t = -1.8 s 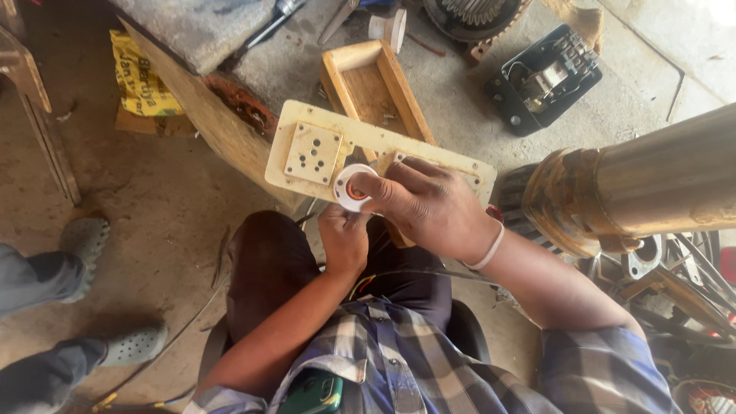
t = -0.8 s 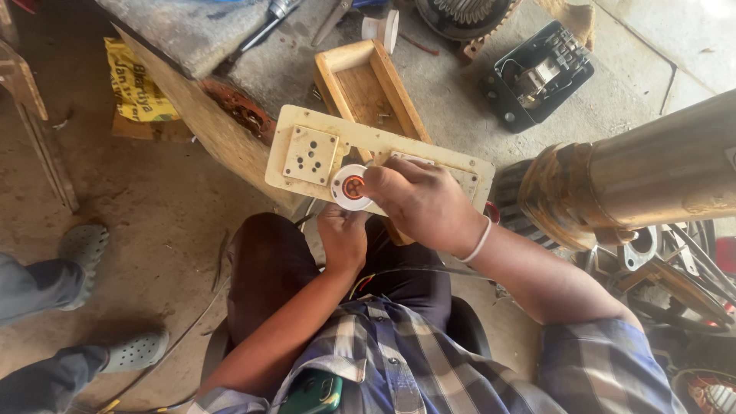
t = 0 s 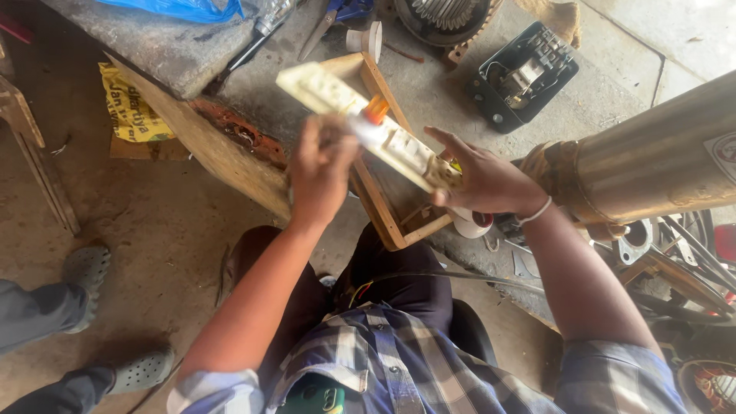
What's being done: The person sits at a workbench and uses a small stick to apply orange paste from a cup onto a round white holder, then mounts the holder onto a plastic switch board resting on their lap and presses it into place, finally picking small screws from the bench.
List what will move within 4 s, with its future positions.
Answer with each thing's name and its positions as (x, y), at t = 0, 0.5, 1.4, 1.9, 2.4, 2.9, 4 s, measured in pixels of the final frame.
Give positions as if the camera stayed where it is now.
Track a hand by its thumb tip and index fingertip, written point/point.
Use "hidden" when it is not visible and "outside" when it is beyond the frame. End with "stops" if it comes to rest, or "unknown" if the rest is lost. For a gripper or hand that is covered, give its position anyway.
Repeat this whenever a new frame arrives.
cream switch board with round bulb holder: (374, 130) (400, 118) (418, 124) (403, 128) (400, 141) (385, 148) (420, 159)
open wooden box: (385, 167) (385, 167) (385, 167) (375, 162) (376, 172) (360, 167) (385, 165)
yellow-handled screwdriver: (455, 168) (457, 177) (462, 185) (466, 191) hidden hidden hidden
left hand: (348, 137)/(348, 123) (372, 65)/(366, 53) (339, 59)/(334, 52) (323, 127)/(306, 83) (326, 114)/(317, 111) (322, 94)/(322, 77) (347, 55)/(348, 52)
right hand: (430, 202)/(429, 133) (430, 187)/(441, 148) (451, 175)/(441, 151) (425, 212)/(454, 158) (402, 218)/(456, 170) (377, 226)/(427, 164) (419, 266)/(455, 213)

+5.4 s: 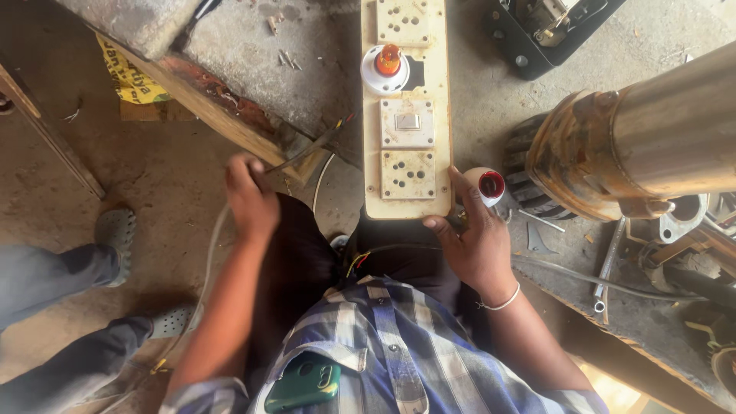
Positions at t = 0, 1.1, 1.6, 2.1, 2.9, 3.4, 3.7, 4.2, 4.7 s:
yellow-handled screwdriver: (460, 217) (466, 236) (473, 234) (478, 230) (478, 228) (471, 234) (470, 230) (467, 227) (490, 238)
left hand: (256, 148)/(254, 155) (361, 172)/(360, 151) (383, 173)/(383, 150) (375, 169)/(374, 148) (376, 167)/(374, 146) (370, 169)/(370, 147) (371, 190)/(374, 179) (374, 194)/(373, 188) (370, 197)/(378, 182)
right hand: (423, 220)/(456, 170) (427, 235)/(454, 187) (445, 234)/(465, 193) (445, 234)/(465, 191) (447, 229)/(471, 187) (435, 233)/(465, 188) (434, 230)/(463, 184) (433, 225)/(460, 181) (478, 240)/(500, 177)

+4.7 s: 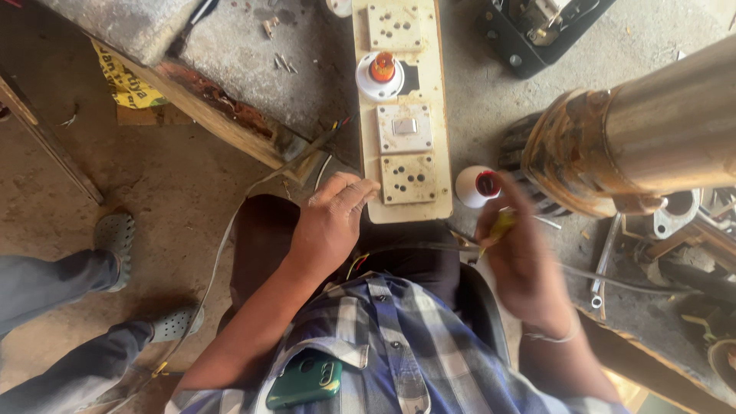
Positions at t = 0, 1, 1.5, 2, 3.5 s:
yellow-handled screwdriver: (488, 236) (387, 177) (392, 169) (373, 183) hidden
left hand: (368, 197)/(375, 182) (376, 194)/(377, 184) (379, 194)/(381, 181) (381, 203)/(378, 180) (285, 63)/(293, 49)
right hand: (476, 238)/(496, 175) (384, 184)/(379, 152) (384, 176)/(386, 139) (368, 202)/(353, 166) (372, 217)/(340, 192)

